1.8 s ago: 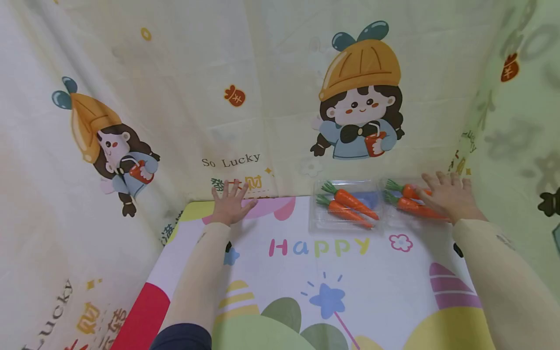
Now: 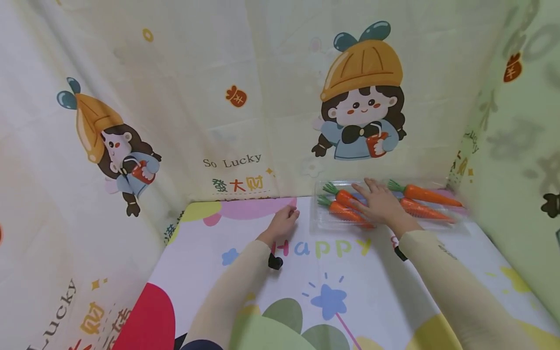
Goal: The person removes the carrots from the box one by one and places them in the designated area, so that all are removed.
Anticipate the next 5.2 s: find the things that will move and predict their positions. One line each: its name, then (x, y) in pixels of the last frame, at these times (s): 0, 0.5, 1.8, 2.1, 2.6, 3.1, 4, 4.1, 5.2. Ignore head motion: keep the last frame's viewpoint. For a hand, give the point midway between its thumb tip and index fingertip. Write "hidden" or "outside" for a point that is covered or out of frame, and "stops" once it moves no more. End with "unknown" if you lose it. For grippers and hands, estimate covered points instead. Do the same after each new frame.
clear plastic clamshell box: (348, 207) (348, 207) (342, 216) (342, 216) (342, 217) (340, 225) (336, 244) (336, 245) (340, 251)
orange toy carrot with green top: (348, 200) (348, 200) (339, 208) (338, 208) (339, 211) (339, 218) (340, 238) (339, 239) (344, 248)
orange toy carrot with green top: (347, 213) (347, 213) (334, 221) (335, 221) (335, 224) (333, 230) (330, 248) (330, 250) (335, 258)
left hand: (298, 212) (312, 220) (304, 235) (304, 236) (306, 240) (306, 251) (300, 271) stops
right hand: (354, 194) (350, 196) (340, 207) (342, 207) (343, 212) (342, 220) (343, 243) (342, 244) (386, 258)

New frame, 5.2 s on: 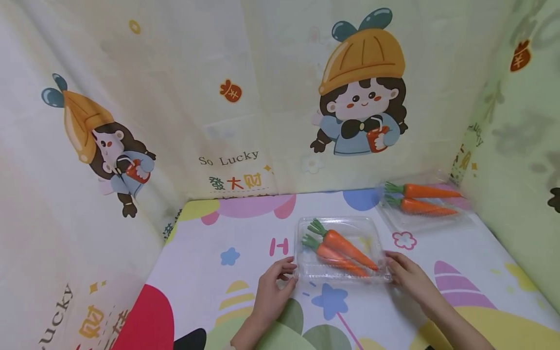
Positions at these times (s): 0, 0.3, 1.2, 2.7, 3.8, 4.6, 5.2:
left hand: (297, 275) (297, 276) (295, 282) (294, 268) (288, 212) (289, 210) (292, 221)
right hand: (388, 257) (388, 276) (390, 289) (380, 272) stops

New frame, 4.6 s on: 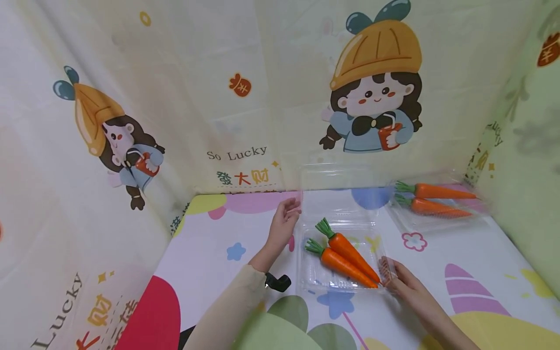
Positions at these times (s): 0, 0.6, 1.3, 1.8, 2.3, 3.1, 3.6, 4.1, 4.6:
orange toy carrot with green top: (350, 253) (350, 253) (350, 253) (350, 253) (349, 253) (346, 250) (345, 249) (346, 247) (346, 242)
left hand: (297, 207) (299, 218) (295, 238) (297, 253) (298, 256) stops
right hand: (387, 271) (387, 271) (396, 257) (372, 257) (351, 254) (345, 251) (345, 251) (345, 248) (347, 241)

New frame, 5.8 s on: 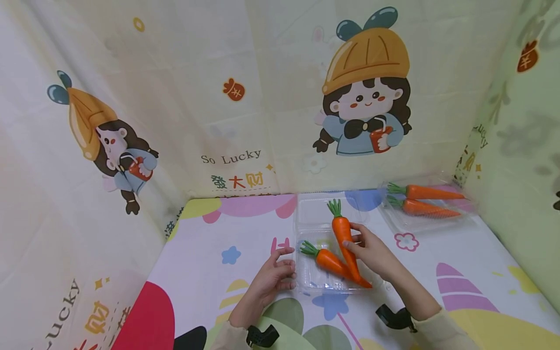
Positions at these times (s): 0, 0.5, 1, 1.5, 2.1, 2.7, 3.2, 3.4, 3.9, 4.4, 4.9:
orange toy carrot with green top: (346, 243) (349, 246) (361, 251) (377, 256) (399, 267) (402, 282) (403, 285) stops
right hand: (346, 237) (352, 235) (363, 239) (381, 241) (403, 249) (402, 264) (403, 260) (405, 256) (404, 251) (398, 241) (374, 242)

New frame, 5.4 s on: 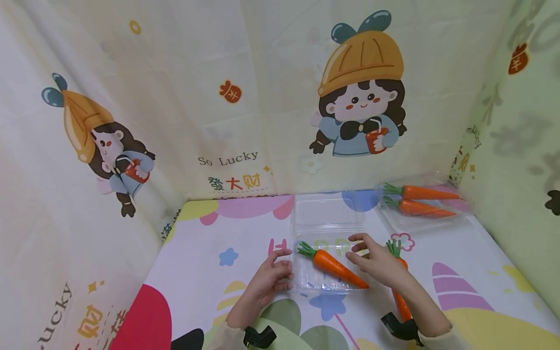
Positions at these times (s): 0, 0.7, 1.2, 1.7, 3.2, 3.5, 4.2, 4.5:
orange toy carrot with green top: (333, 265) (333, 265) (331, 264) (328, 264) (329, 257) (329, 253) (335, 244) (336, 243)
right hand: (348, 251) (332, 265) (327, 269) (331, 269) (325, 260) (325, 256) (333, 243) (335, 234)

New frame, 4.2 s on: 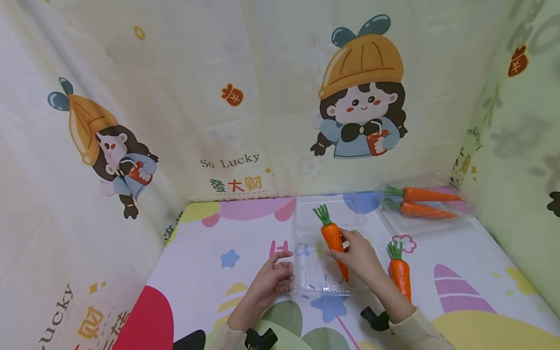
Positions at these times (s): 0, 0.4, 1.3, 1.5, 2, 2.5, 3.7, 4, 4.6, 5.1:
clear plastic clamshell box: (335, 253) (335, 253) (334, 252) (335, 253) (334, 253) (334, 253) (310, 254) (300, 254) (288, 253) (278, 252)
orange toy carrot with green top: (336, 245) (336, 244) (344, 248) (349, 250) (363, 256) (392, 264) (423, 289) stops
left hand: (292, 265) (292, 265) (292, 264) (292, 264) (292, 264) (290, 265) (264, 266) (255, 266) (242, 265) (234, 264)
right hand: (334, 244) (336, 235) (344, 235) (349, 236) (365, 239) (398, 246) (425, 270) (423, 272) (430, 265) (441, 263)

